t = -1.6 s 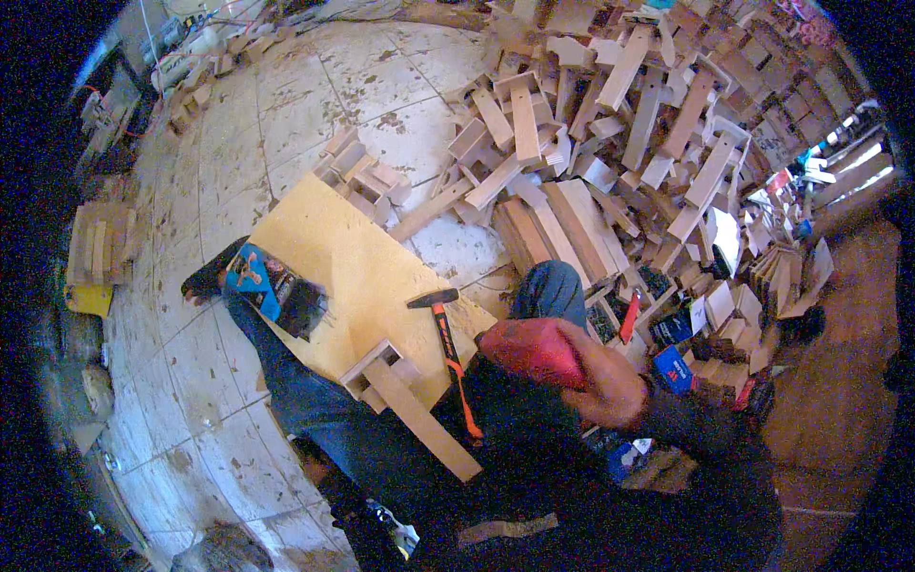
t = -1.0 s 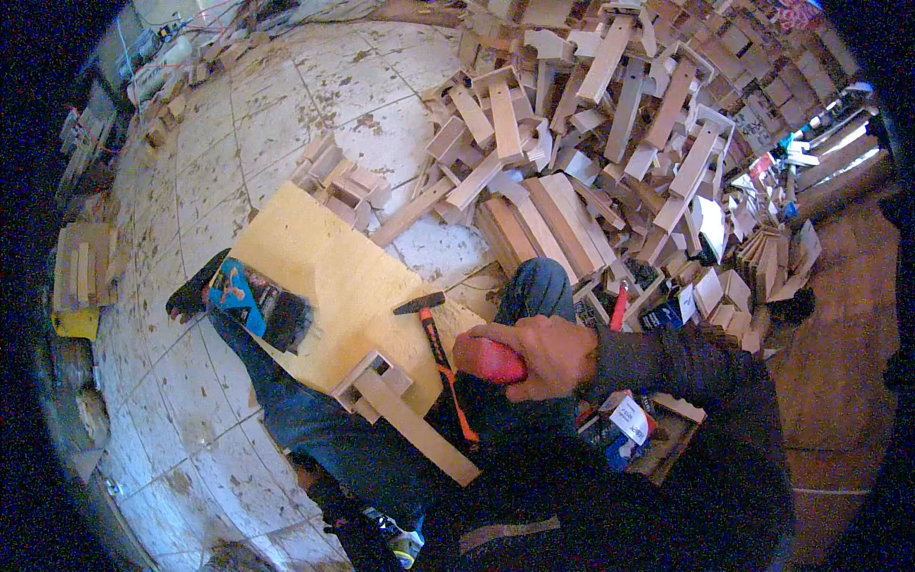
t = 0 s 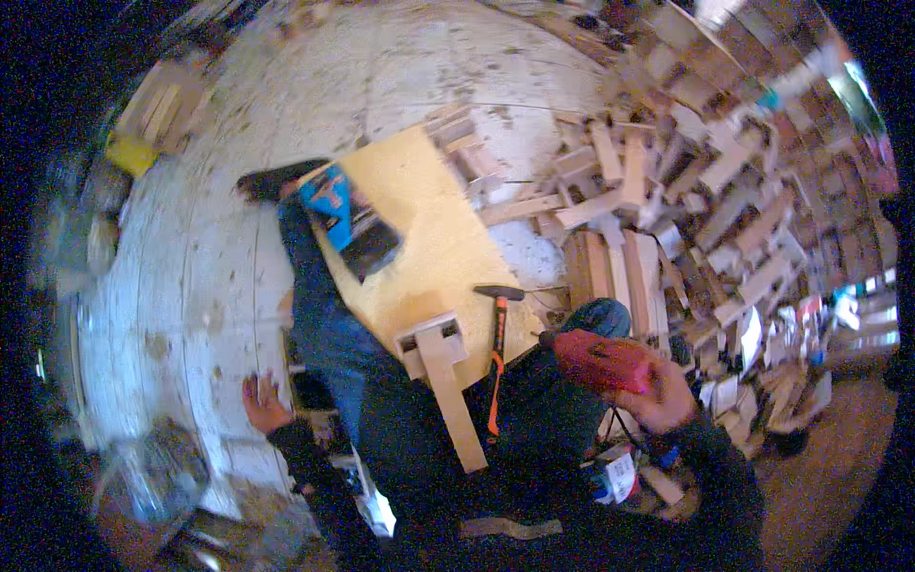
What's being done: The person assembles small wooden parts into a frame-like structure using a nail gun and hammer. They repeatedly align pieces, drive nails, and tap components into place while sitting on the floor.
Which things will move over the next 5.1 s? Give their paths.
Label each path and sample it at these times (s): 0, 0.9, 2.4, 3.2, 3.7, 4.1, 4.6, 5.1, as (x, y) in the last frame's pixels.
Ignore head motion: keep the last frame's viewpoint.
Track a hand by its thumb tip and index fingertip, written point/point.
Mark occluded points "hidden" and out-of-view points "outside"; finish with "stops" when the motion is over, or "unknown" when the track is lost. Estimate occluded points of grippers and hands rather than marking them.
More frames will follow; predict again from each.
red electric drill: (600, 363) (602, 380) (520, 391) (580, 423) (568, 421) (565, 422) (567, 415) (560, 406)
left hand: (260, 379)/(251, 375) (461, 349)/(481, 344) (438, 346)/(436, 322) (424, 350)/(418, 334) (427, 353)/(418, 336) (427, 355)/(418, 335) (433, 358)/(424, 337) (440, 360)/(433, 340)
right hand: (604, 403)/(611, 349) (650, 376)/(596, 355) (567, 457)/(492, 377) (607, 464)/(595, 399) (591, 463)/(581, 399) (586, 466)/(580, 400) (584, 467)/(583, 395) (559, 437)/(573, 374)

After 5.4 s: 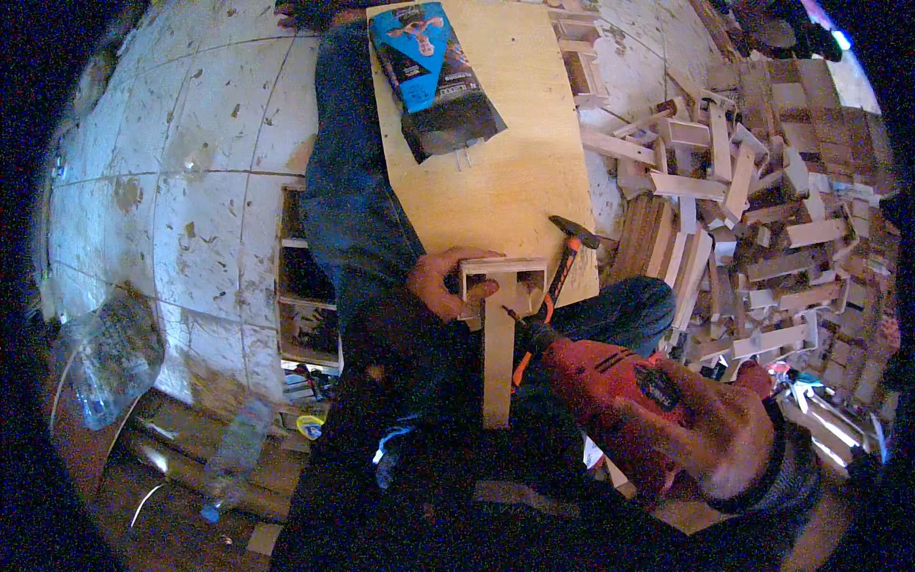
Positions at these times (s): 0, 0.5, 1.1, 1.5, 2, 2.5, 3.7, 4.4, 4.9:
red electric drill: (612, 398) (596, 394) (625, 363) (616, 355) (571, 356) stops
orange and black hammer: (552, 297) (552, 297) (552, 297) (552, 297) (552, 297) (552, 297) (552, 297) (604, 283) (702, 355)
wooden box with pale slat handle: (500, 323) (497, 321) (499, 323) (498, 320) (498, 320) (485, 285) (527, 183) (588, 227) (586, 217)
left hand: (494, 289)/(490, 258) (489, 300)/(495, 263) (484, 275)/(489, 254) (459, 192)/(461, 188) (453, 146)/(450, 133) (420, 170)/(412, 147) (547, 214)/(554, 193) (557, 225)/(562, 186) (550, 218)/(550, 161)
right hand: (660, 463)/(638, 403) (621, 480)/(631, 373) (649, 415)/(659, 353) (605, 393)/(639, 361) (569, 394)/(572, 364) (472, 304)/(502, 288) (498, 291)/(525, 275) (595, 261)/(579, 263) (704, 393)/(661, 377)

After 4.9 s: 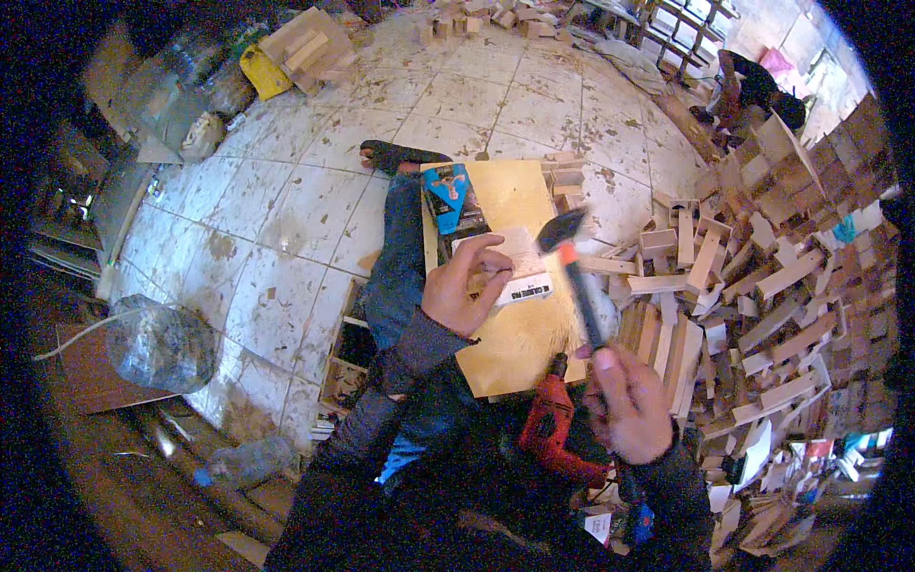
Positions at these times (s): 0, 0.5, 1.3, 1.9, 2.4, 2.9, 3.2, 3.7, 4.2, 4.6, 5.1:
orange and black hammer: (589, 322) (600, 310) (562, 332) (533, 371) stops
wooden box with pale slat handle: (518, 267) (513, 267) (514, 264) (521, 305) (741, 239) (725, 240) stops
small open wooden box: hidden hidden hidden (591, 215) (591, 215) (591, 215) (578, 212) (585, 244) (501, 328) (479, 325) (477, 324)
brown wooden slat: hidden hidden hidden hidden hidden hidden hidden hidden (684, 358) (677, 352) (689, 336)
left hand: (501, 272)/(497, 241) (476, 280)/(493, 226) (485, 274)/(497, 230) (501, 287)/(497, 260) (464, 286)/(461, 260) (448, 332)/(448, 320) (451, 342)/(450, 335) (476, 321)/(468, 300) (478, 317)/(475, 299) (455, 316)/(449, 301) (458, 314)/(454, 297)
right hand: (605, 354)/(582, 364) (595, 363)/(600, 384) (565, 364)/(563, 378) (536, 363)/(569, 334) (719, 273)/(739, 272) (592, 237)/(607, 228) (560, 225)/(576, 225) (599, 256)/(611, 246) (636, 337)/(646, 334) (656, 368)/(672, 373) (666, 365)/(676, 360)

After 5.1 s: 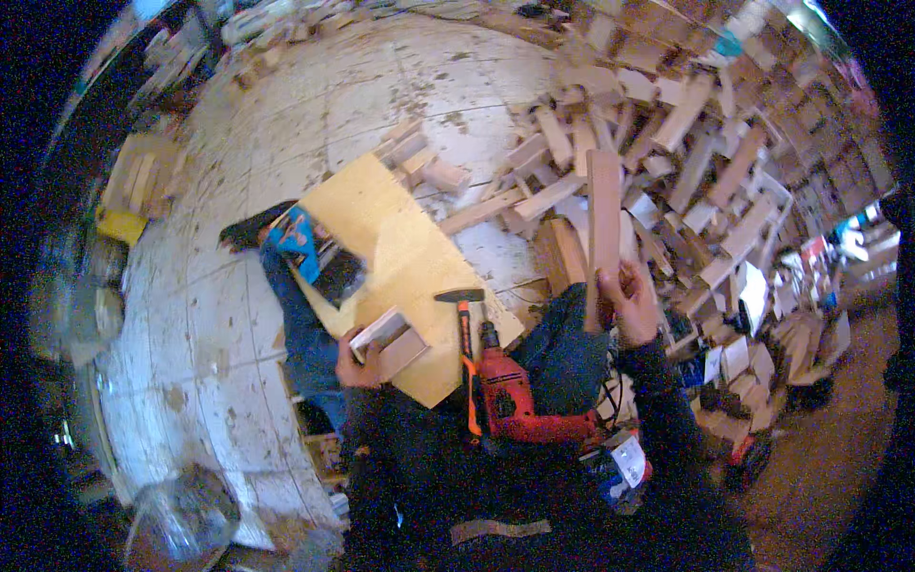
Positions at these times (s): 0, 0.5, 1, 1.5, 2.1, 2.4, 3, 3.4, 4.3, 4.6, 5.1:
red electric drill: (506, 392) (506, 392) (506, 392) (499, 380) (551, 346) (542, 353) (540, 347) (563, 341) (437, 388) (387, 391) (412, 393)
brown wooden slat: (603, 236) (436, 396) (443, 405) (451, 388) stops
left hand: (373, 341)/(361, 329) (379, 337)/(372, 325) (390, 359)/(382, 343) (305, 402)/(288, 392) (338, 407)/(326, 404) (332, 409)/(319, 404) (321, 366)/(317, 365) (286, 375)/(282, 367) (434, 367)/(450, 358) (428, 377)/(443, 357) (435, 373)/(456, 359)
right hand: (596, 277)/(607, 263) (445, 418)/(446, 410) (463, 416)/(469, 398) (498, 420)/(507, 353) (537, 355)/(542, 309) (533, 365)/(532, 319) (547, 361)/(545, 323) (592, 364)/(601, 319) (431, 441)/(444, 361) (395, 450)/(404, 366) (467, 453)/(396, 377)

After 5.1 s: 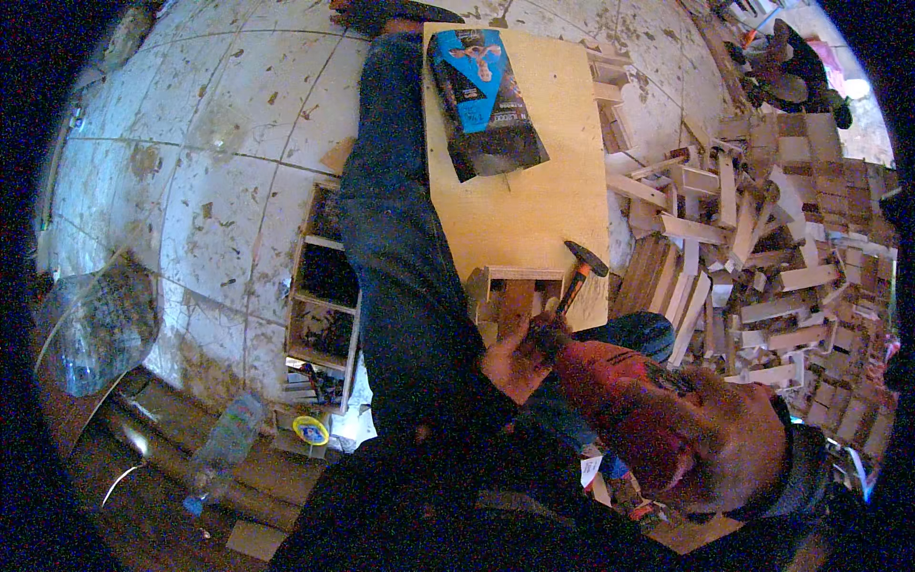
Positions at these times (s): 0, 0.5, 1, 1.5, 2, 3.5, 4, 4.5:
red electric drill: (622, 403) (649, 424) (623, 421) (635, 424) (643, 418) (623, 382) (604, 391) (604, 391)
small open wooden box: (520, 289) (515, 284) (501, 281) (500, 285) (516, 294) (493, 279) (481, 261) (500, 161)
brown wooden slat: (513, 315) (501, 360) (490, 358) (494, 359) (506, 364) (501, 353) (496, 348) (497, 245)
left hand: (522, 319)/(545, 314) (509, 299)/(508, 263) (499, 296)/(503, 262) (500, 299)/(503, 267) (516, 305)/(518, 273) (500, 177)/(477, 183) (459, 207)/(457, 195) (596, 179)/(601, 144)
right hand: (653, 487)/(635, 388) (645, 483)/(659, 402) (590, 465)/(621, 410) (605, 471)/(632, 412) (646, 486)/(655, 410) (598, 420)/(624, 382) (522, 374)/(545, 356) (498, 234)/(530, 220)

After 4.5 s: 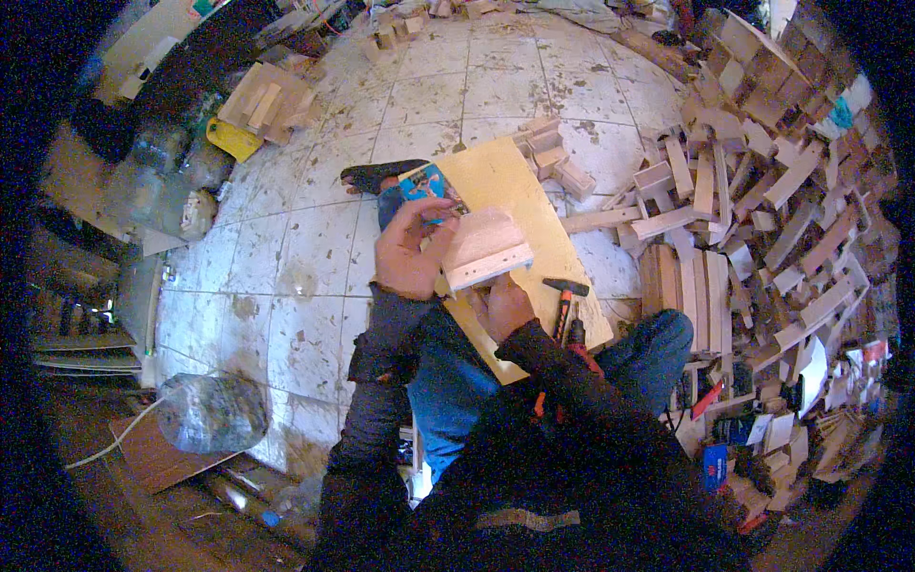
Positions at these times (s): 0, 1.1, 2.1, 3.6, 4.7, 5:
orange and black hammer: (558, 336) (586, 292) (569, 284) (541, 391) stops
small open wooden box: (485, 249) (496, 251) (499, 250) (473, 243) (709, 130) (709, 130)
brown wooden slat: (483, 303) hidden hidden (517, 287) hidden hidden
small open wooden box: (573, 177) (573, 177) (573, 177) (573, 177) (574, 180) (539, 228)
left hand: (453, 226)/(445, 208) (476, 258)/(460, 231) (450, 241)/(446, 216) (464, 260)/(434, 233) (471, 329)/(468, 321) (473, 294)/(470, 283)
right hand: (465, 291)/(491, 276) (557, 311)/(550, 289) (556, 296)/(564, 317) (558, 321)/(573, 289) (568, 195)/(572, 192) (528, 259)/(531, 253)

